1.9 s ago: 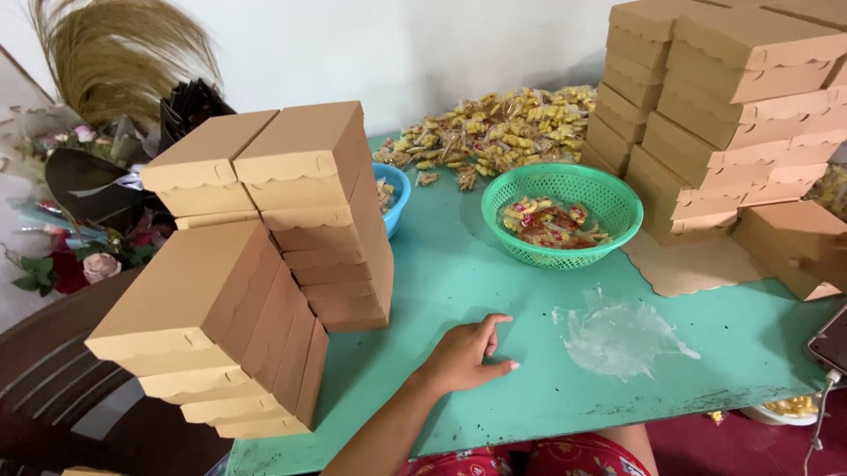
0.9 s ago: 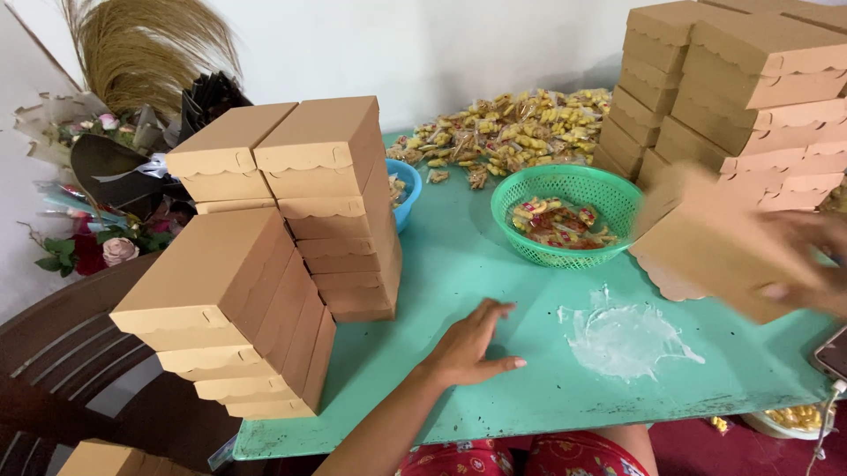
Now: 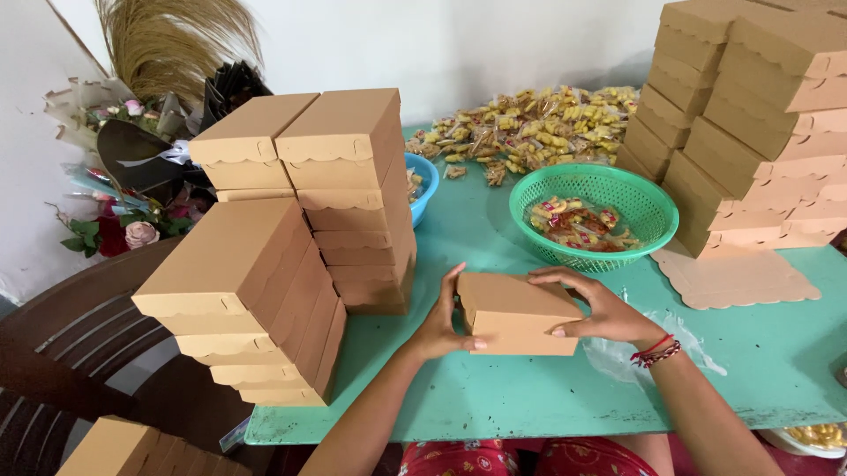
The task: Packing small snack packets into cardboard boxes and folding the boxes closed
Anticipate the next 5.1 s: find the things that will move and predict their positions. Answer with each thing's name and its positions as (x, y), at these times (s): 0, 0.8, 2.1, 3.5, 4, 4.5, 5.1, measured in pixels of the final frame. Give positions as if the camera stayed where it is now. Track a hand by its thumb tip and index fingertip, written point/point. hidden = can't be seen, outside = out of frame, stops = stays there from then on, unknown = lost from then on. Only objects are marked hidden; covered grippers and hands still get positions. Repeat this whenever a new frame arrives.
brown cardboard box with scalloped lid: (519, 312) (525, 311) (516, 324) (516, 348) (515, 336) (511, 327) (513, 328)
left hand: (485, 350)/(462, 263) (479, 353)/(462, 261) (455, 284)/(457, 311) (453, 284)/(459, 271) (454, 298)/(431, 250) (482, 425)/(441, 321) (485, 416)/(463, 328)
right hand: (550, 335)/(529, 278) (583, 324)/(543, 271) (560, 295)/(544, 282) (553, 282)/(578, 312) (576, 265)/(574, 269) (489, 360)/(485, 372) (466, 365)/(454, 371)

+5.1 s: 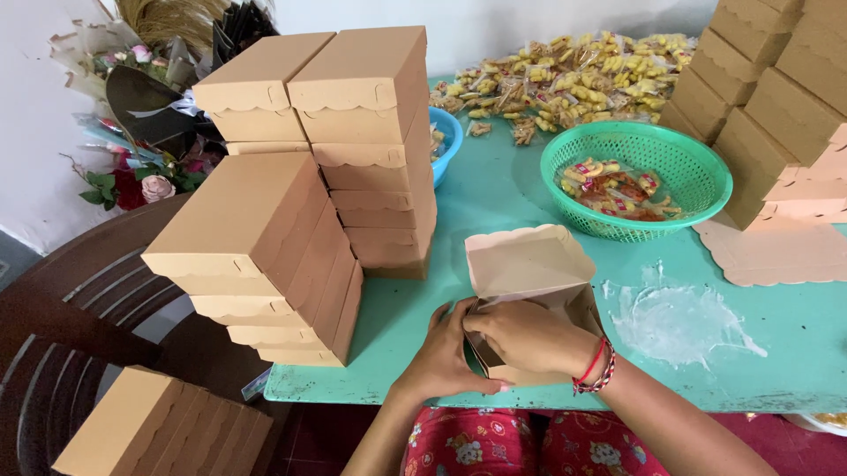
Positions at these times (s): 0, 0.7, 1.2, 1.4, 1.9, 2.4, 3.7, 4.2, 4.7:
left hand: (504, 390)/(483, 298) (507, 392)/(481, 297) (508, 392)/(482, 299) (507, 392)/(481, 300) (505, 386)/(480, 293) (505, 368)/(477, 283) (509, 374)/(483, 286) (484, 324)/(449, 275) (481, 231)/(468, 232)
right hand: (485, 337)/(472, 342) (582, 312)/(617, 336) (604, 310)/(628, 334) (599, 311)/(648, 322) (599, 306)/(577, 301) (720, 357)/(724, 357) unknown

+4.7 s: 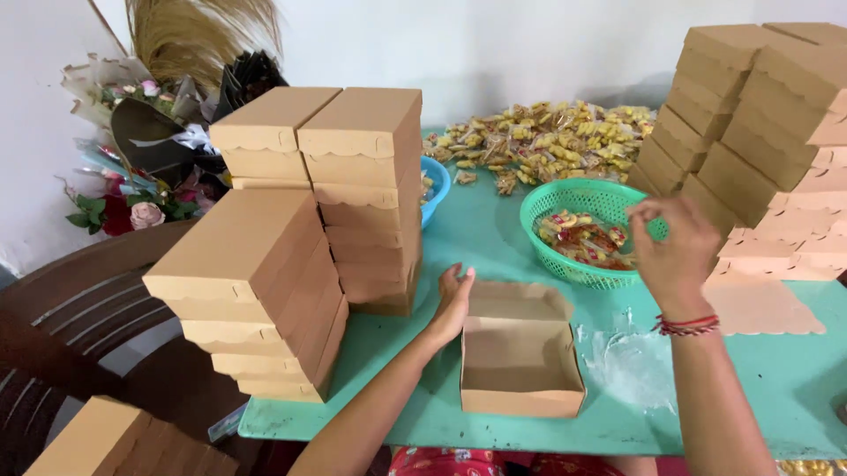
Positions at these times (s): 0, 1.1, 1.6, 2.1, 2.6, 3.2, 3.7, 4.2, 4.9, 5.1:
packet of tan snacks with red label: hidden hidden hidden (600, 266) (620, 240) (621, 235) (623, 237) (633, 235) (656, 260) (643, 267)
left hand: (467, 271)/(454, 272) (446, 276)/(459, 267) (457, 279)/(465, 271) (460, 281)/(464, 271) (464, 282)/(475, 278) stops
right hand: (637, 210)/(634, 220) (599, 290)/(592, 260) (590, 293)/(579, 255) (590, 284)/(586, 250) (613, 238)/(627, 242) (628, 237)/(629, 223) (643, 225)/(634, 227) (636, 237)/(647, 223) (666, 267)/(667, 264) (658, 277)/(652, 273)

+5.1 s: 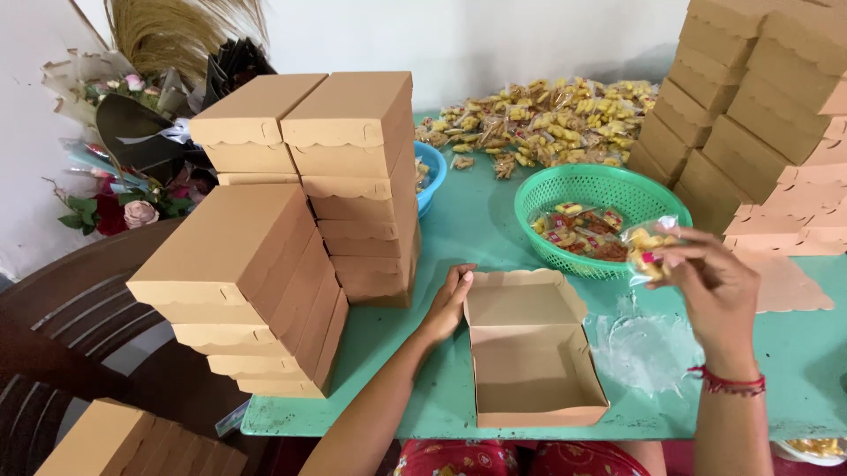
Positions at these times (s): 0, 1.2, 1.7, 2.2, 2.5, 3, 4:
packet of tan snacks with red label: (650, 250) (521, 366) (525, 369) (510, 371) (497, 371) (495, 372) (491, 366)
left hand: (468, 273)/(476, 268) (478, 278)/(476, 263) (479, 279)/(476, 262) (481, 279)/(477, 261) (481, 280)/(478, 263) (481, 282)/(477, 264) (449, 266)/(463, 253)
right hand: (666, 259)/(660, 255) (523, 388)/(517, 348) (533, 383)/(527, 361) (523, 380)/(532, 379) (508, 380)/(525, 382) (504, 380)/(506, 379) (504, 356)/(496, 334)

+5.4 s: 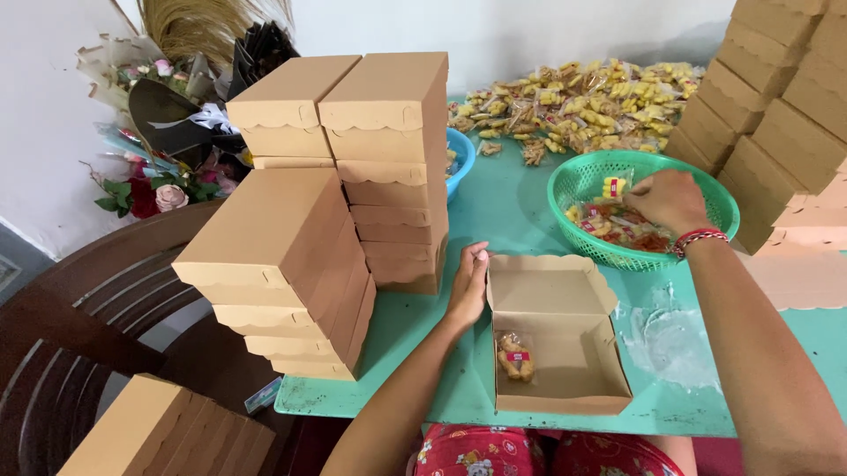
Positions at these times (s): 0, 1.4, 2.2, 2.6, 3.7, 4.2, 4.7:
packet of yellow snacks with red label: (614, 188) (607, 201) (544, 283) (547, 293) (558, 323) (545, 362) (539, 365)
right hand: (624, 198)/(629, 202) (624, 194)/(626, 195) (562, 268)/(529, 248) (566, 279)/(536, 261) (583, 315)/(572, 305) (561, 353)/(540, 337) (554, 375)/(543, 342)

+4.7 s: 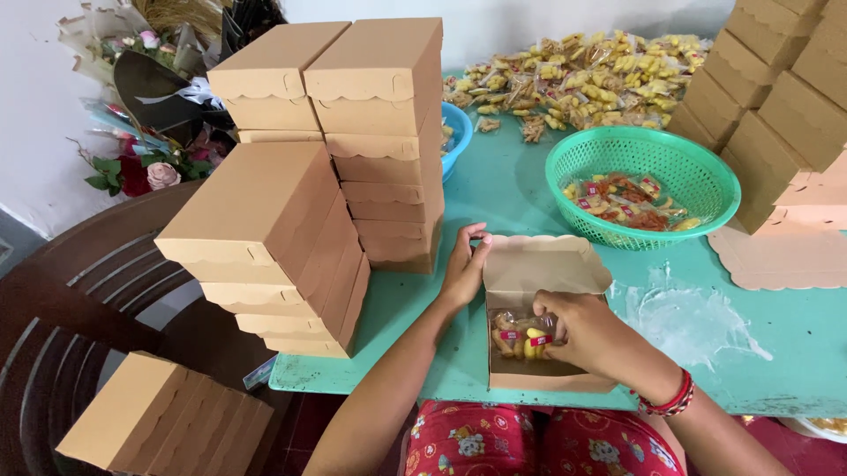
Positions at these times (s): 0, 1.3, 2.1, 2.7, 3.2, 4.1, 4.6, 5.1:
packet of yellow snacks with red label: (536, 341) (535, 335) (535, 337) (532, 334) (535, 325) stops
left hand: (487, 237)/(483, 225) (484, 239)/(481, 225) (481, 238)/(479, 224) (483, 236)/(480, 224) (488, 236)/(474, 217) (503, 245)/(484, 220) stops
right hand: (551, 351)/(541, 318) (543, 345)/(534, 328) (548, 354)/(542, 333) (543, 343)/(540, 330) (547, 336)/(538, 319) stops

